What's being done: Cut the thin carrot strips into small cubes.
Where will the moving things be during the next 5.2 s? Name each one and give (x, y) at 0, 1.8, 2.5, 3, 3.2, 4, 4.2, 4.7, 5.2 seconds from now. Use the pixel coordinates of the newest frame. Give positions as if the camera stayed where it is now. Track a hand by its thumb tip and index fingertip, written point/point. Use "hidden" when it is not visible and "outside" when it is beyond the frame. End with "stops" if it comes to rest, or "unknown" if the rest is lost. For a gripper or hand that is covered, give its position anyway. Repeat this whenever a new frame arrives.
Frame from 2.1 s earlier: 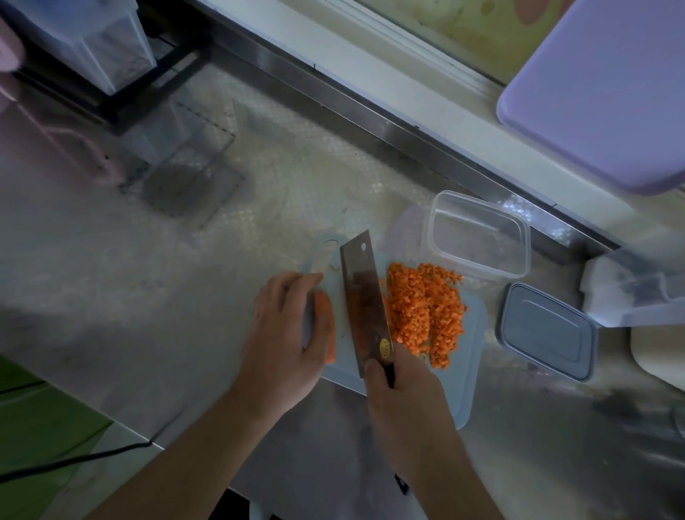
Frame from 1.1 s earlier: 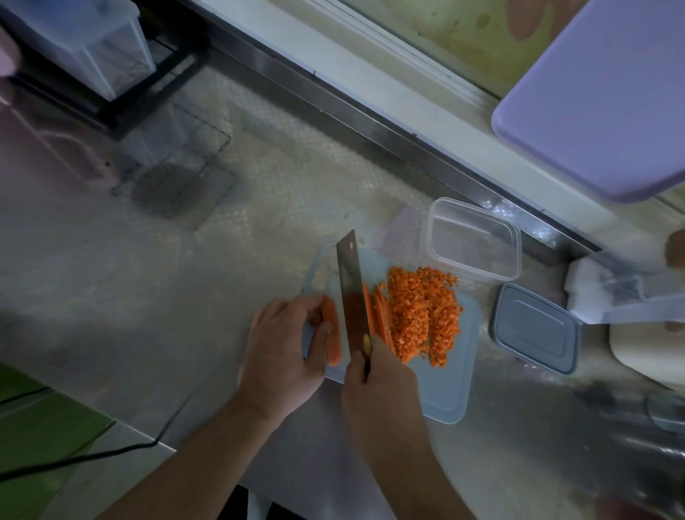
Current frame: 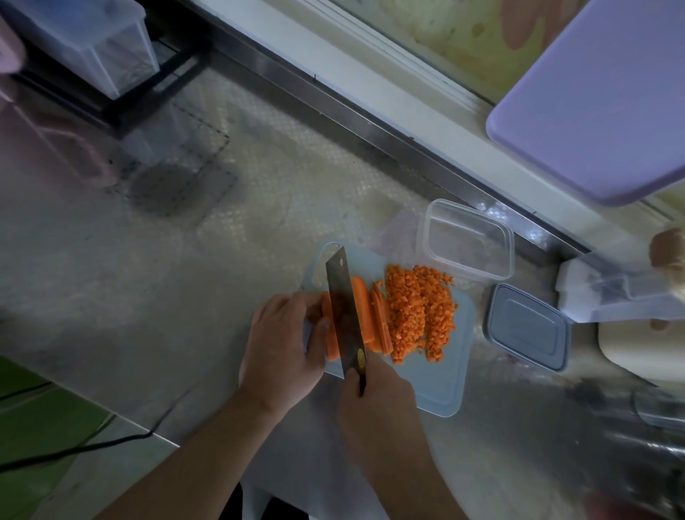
cleaver with black handle: (348, 327) (339, 308) (342, 325) (340, 337) (335, 323) (350, 306) (382, 314) (414, 308) (392, 318)
carrot piece sliced lengthwise: (329, 325) (325, 316) (324, 325) (325, 326) (325, 326) (325, 322) (325, 322) (343, 302) (338, 321)
left hand: (322, 321)/(324, 310) (324, 321)/(329, 307) (318, 318)/(327, 306) (320, 319)/(325, 311) (320, 320)/(322, 313) (319, 318)/(324, 302) (320, 316)/(326, 300) (347, 310)/(335, 286) (343, 312)/(327, 290)
right hand: (356, 368)/(349, 383) (335, 353)/(330, 347) (343, 368)/(332, 379) (345, 382)/(336, 395) (337, 365)/(331, 371) (348, 345)/(337, 347) (377, 352)/(372, 371) (410, 344)/(405, 362) (397, 352)/(393, 370)

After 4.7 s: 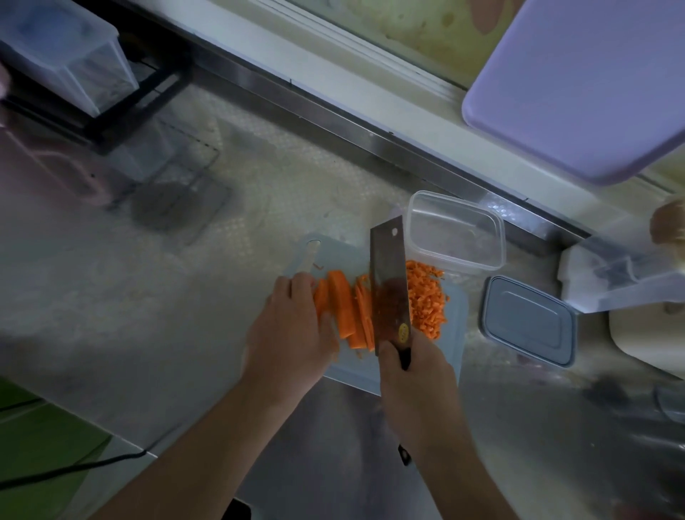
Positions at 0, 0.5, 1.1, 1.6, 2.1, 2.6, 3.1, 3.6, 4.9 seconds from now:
cleaver with black handle: (392, 301) (369, 312) (350, 321) (331, 324) (334, 326) (332, 321) (329, 322) (329, 316) (325, 312)
carrot piece sliced lengthwise: (322, 300) (316, 319) (303, 312) (288, 313) (305, 318) (310, 316) (312, 318) (314, 316) (309, 318)
left hand: (326, 308)/(313, 284) (321, 309)/(303, 288) (313, 308)/(301, 288) (294, 317)/(289, 293) (312, 326)/(312, 296) (310, 330)/(309, 317) (309, 325)/(311, 319) (310, 322)/(306, 325) (305, 325)/(309, 318)
right hand: (389, 340)/(384, 358) (376, 348)/(371, 367) (359, 363)/(355, 379) (337, 366)/(337, 386) (338, 368)/(338, 385) (332, 359)/(327, 379) (326, 355)/(318, 376) (326, 349)/(319, 372) (325, 346)/(314, 371)

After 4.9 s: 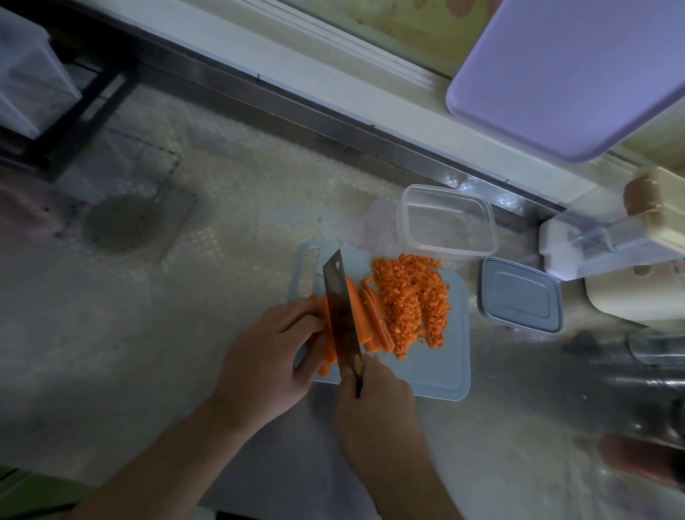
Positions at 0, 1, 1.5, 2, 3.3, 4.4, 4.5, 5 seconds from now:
right hand: (351, 361)/(345, 389) (361, 362)/(362, 389) (358, 368)/(352, 384) (359, 357)/(361, 385) (353, 361)/(350, 385) (351, 361)/(345, 386) (348, 364)/(341, 385) (339, 369)/(332, 375)

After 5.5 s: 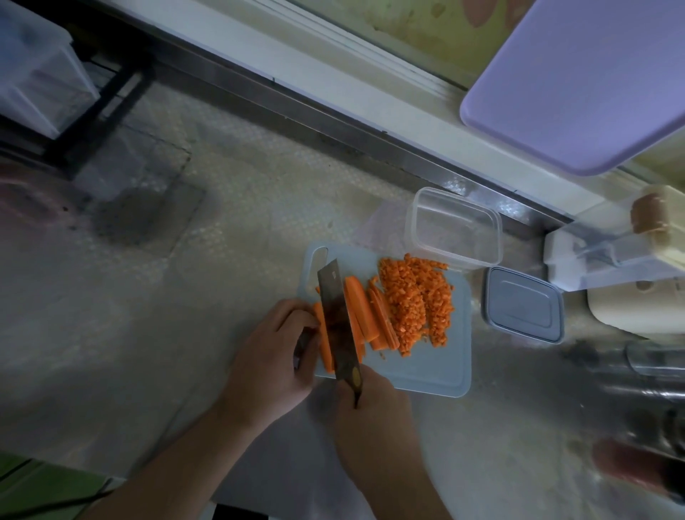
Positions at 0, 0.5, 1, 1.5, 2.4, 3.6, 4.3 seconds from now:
cleaver with black handle: (340, 338) (334, 339) (336, 336) (333, 333) (330, 336) (373, 302) (375, 306)
carrot piece sliced lengthwise: (323, 337) (322, 338) (320, 335) (320, 333) (316, 330) (355, 343) (355, 343)
stack of flat carrot slices: (362, 309) (362, 309) (362, 309) (362, 309) (362, 309) (375, 294) (363, 289)
left hand: (314, 341)/(316, 334) (312, 338)/(315, 337) (309, 334)/(309, 333) (310, 335)/(310, 333) (305, 329)/(303, 330) (352, 312)/(353, 305) (357, 315)/(353, 304)
right hand: (346, 381)/(341, 398) (332, 381)/(329, 394) (343, 379)/(339, 393) (334, 375)/(327, 383) (331, 389)/(323, 388) (383, 351)/(379, 353) (385, 339)/(383, 351)

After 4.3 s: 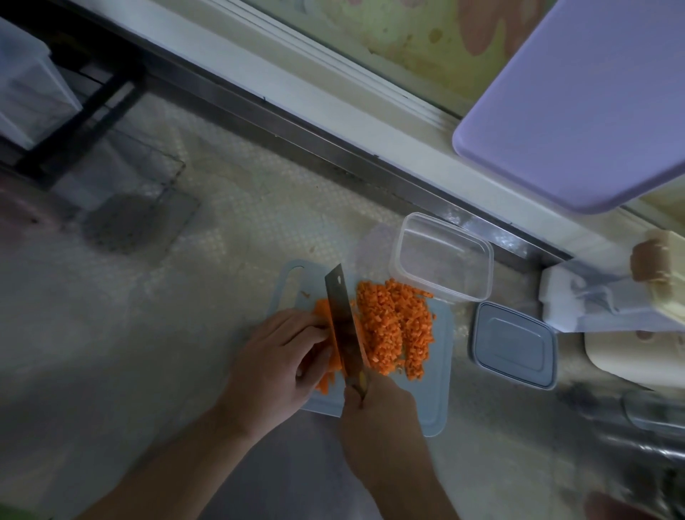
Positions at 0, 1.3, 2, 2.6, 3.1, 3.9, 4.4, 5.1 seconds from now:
cleaver with black handle: (347, 343) (336, 336) (338, 341) (330, 339) (333, 340) (332, 348) (328, 339) (409, 370)
carrot piece sliced lengthwise: (324, 381) (323, 381) (320, 376) (319, 373) (314, 372) (314, 371) (313, 369) (271, 318)
stack of flat carrot slices: (329, 330) (321, 326) (321, 334) (340, 331) (346, 332) (346, 332) (346, 332) (357, 334)
left hand: (330, 350)/(327, 338) (327, 346)/(321, 343) (322, 345)/(318, 342) (314, 342)/(316, 341) (317, 344)/(317, 342) (314, 346)/(314, 343) (314, 346)/(316, 341) (367, 334)/(358, 323)
right hand: (355, 379)/(349, 396) (347, 388)/(341, 391) (346, 380)/(339, 396) (339, 394)/(331, 394) (331, 376)/(326, 379) (335, 381)/(327, 394) (331, 382)/(322, 383) (395, 406)/(394, 419)

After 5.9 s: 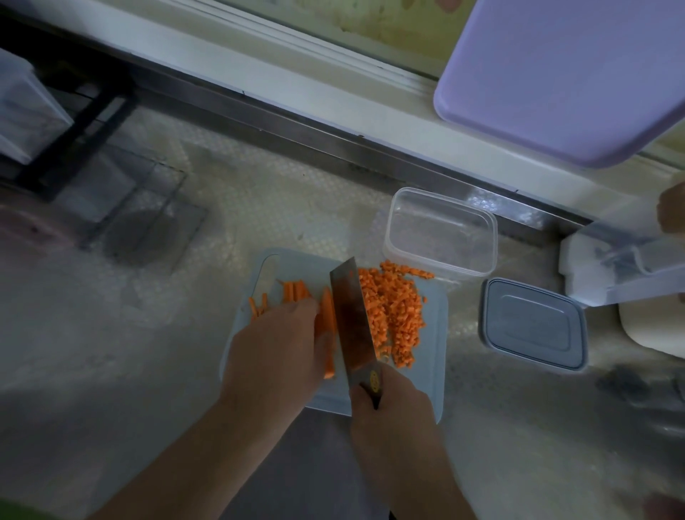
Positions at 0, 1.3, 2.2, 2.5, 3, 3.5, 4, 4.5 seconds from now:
cleaver with black handle: (356, 341) (342, 330) (338, 328) (335, 324) (388, 318) (384, 320) (359, 316) (354, 314)
stack of flat carrot slices: (326, 330) (326, 336) (319, 338) (314, 339) (332, 314) (328, 356) stops
left hand: (331, 318)/(321, 319) (328, 318)/(328, 325) (319, 326)/(321, 324) (321, 323)/(320, 319) (351, 301)/(335, 305) (334, 293)/(327, 296) (330, 301)/(328, 301) (333, 313)/(334, 314)
right hand: (363, 379)/(352, 385) (352, 380)/(352, 376) (351, 373)/(345, 373) (343, 376)/(337, 367) (384, 362)/(375, 368) (382, 364)/(376, 374) (360, 357)/(356, 352) (362, 356)/(357, 342)

